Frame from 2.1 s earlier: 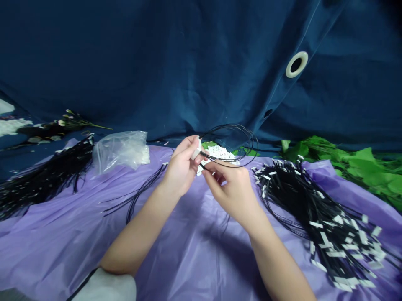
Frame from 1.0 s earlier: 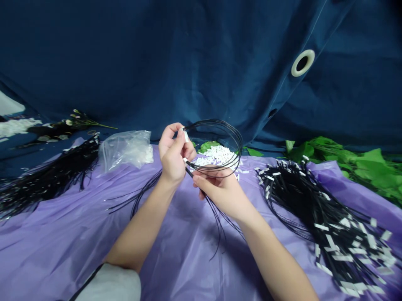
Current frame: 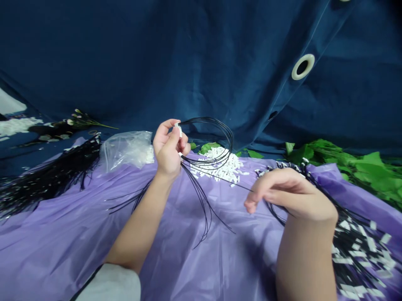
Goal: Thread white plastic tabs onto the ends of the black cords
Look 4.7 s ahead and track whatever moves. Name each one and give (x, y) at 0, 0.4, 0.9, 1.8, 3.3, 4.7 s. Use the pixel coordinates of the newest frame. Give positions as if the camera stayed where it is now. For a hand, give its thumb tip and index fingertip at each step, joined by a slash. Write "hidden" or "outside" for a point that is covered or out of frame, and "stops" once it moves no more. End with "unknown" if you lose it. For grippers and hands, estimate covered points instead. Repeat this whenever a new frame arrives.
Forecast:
black cord bundle with white end tabs: (204, 161) (212, 168) (216, 173) (218, 185) (218, 192) (210, 163)
left hand: (181, 124)/(179, 124) (193, 130)/(192, 132) (201, 135)/(199, 136) (209, 141)/(214, 143) (217, 145)/(221, 150) (189, 132)/(191, 134)
right hand: (262, 196)/(255, 202) (307, 161)/(290, 170) (228, 165)/(225, 164) (231, 162)/(227, 165) (226, 165)/(221, 169) (271, 176)/(261, 180)

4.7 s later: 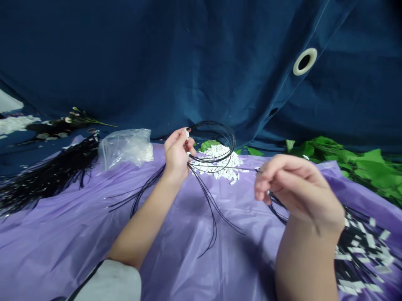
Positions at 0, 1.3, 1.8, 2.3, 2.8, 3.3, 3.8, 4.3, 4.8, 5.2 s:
black cord bundle with white end tabs: (209, 161) (218, 184) (218, 188) (218, 190) (214, 167) (203, 155) (205, 157) (204, 158) (214, 168) (218, 175)
left hand: (187, 129)/(190, 131) (209, 139)/(211, 141) (215, 143)/(217, 144) (215, 144)/(218, 147) (198, 133)/(200, 136) (191, 139)/(192, 137) (194, 138)/(195, 140) (189, 137)/(192, 137) (195, 133)/(197, 136) (200, 135)/(201, 138)
right hand: (272, 173)/(261, 177) (238, 161)/(231, 164) (226, 163)/(224, 165) (224, 161)/(219, 161) (228, 176)/(223, 174) (204, 186)/(201, 188) (207, 178)/(209, 184) (267, 187)/(256, 192) (258, 174)/(254, 150) (233, 158)/(232, 158)

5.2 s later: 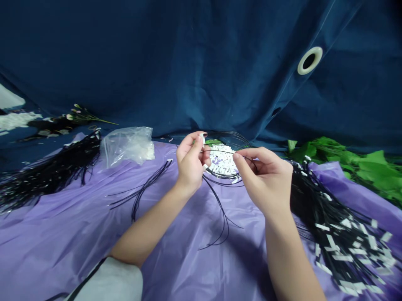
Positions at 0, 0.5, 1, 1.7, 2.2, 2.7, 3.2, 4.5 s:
black cord bundle with white end tabs: (221, 174) (223, 175) (222, 176) (222, 183) (222, 186) (220, 189) (220, 190) (215, 163)
left hand: (204, 133)/(204, 136) (204, 133)/(206, 138) (204, 133)/(206, 138) (212, 137)/(214, 140) (216, 139)/(217, 143) (220, 142)/(221, 146) (220, 143)/(219, 147) (193, 128)/(192, 131)
right hand: (237, 158)/(235, 158) (241, 156)/(239, 156) (242, 155)/(239, 156) (241, 160)/(235, 162) (238, 159)/(234, 163) (230, 161)/(227, 162) (229, 160)/(226, 165) (215, 178)/(214, 178)

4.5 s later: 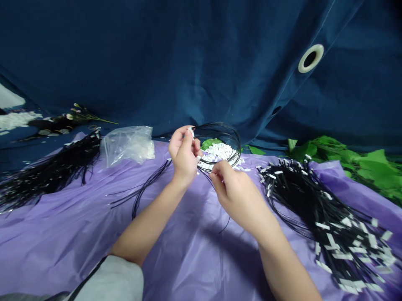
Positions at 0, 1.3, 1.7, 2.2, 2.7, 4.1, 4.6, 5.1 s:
black cord bundle with white end tabs: (215, 162) (227, 179) (226, 183) (226, 185) (226, 187) (217, 165) (210, 156) (208, 155)
left hand: (192, 127)/(192, 130) (209, 136)/(211, 139) (216, 142)/(216, 143) (218, 143)/(217, 145) (217, 142)/(217, 144) (198, 135)/(200, 137) (196, 139)/(196, 140) (190, 136)/(191, 136)
right hand: (215, 177)/(213, 177) (246, 161)/(240, 161) (241, 162)/(234, 164) (240, 162)/(233, 165) (233, 162)/(229, 162) (246, 164)/(246, 164) (216, 196)/(209, 188) (391, 254)/(315, 245)

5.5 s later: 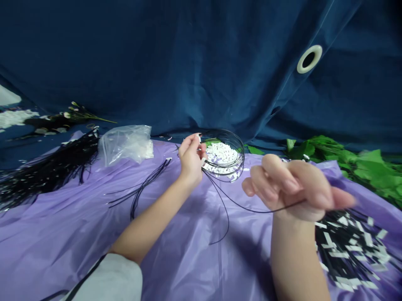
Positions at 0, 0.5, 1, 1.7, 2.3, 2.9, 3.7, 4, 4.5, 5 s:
black cord bundle with white end tabs: (220, 165) (226, 186) (226, 187) (224, 187) (223, 190) (222, 190) (211, 152) (212, 150) (220, 158) (228, 157)
left hand: (200, 134)/(200, 137) (216, 140)/(218, 142) (219, 142)/(220, 145) (218, 142)/(219, 145) (219, 143)/(219, 146) (218, 143)/(217, 146) (190, 133)/(192, 134) (192, 131)/(192, 134) (199, 131)/(198, 135) (218, 142)/(217, 147)
right hand: (340, 200)/(274, 200) (236, 164)/(232, 166) (236, 164)/(232, 167) (235, 163)/(230, 166) (234, 164)/(226, 168) (229, 163)/(225, 171) (220, 198)/(201, 193) (231, 203)/(218, 200) (288, 146)/(271, 136) (236, 155)/(230, 157)

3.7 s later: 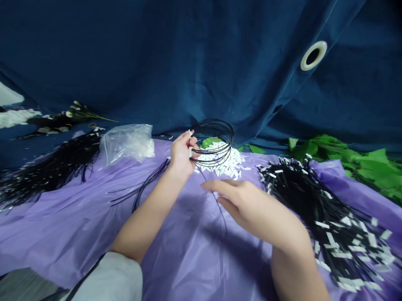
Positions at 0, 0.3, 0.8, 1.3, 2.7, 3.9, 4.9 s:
black cord bundle with white end tabs: (212, 150) (214, 149) (222, 157) (230, 156) (235, 159) (237, 158) (241, 157)
left hand: (191, 132)/(193, 133) (194, 130)/(193, 133) (200, 130)/(199, 134) (220, 141)/(219, 146) (231, 148)/(229, 150) (229, 147)/(225, 147) (233, 151)/(230, 149)
right hand: (222, 197)/(202, 192) (233, 203)/(221, 200) (292, 145)/(275, 134) (238, 154)/(232, 156) (246, 160)/(236, 161) (243, 165)/(244, 168) (246, 167)/(244, 170)

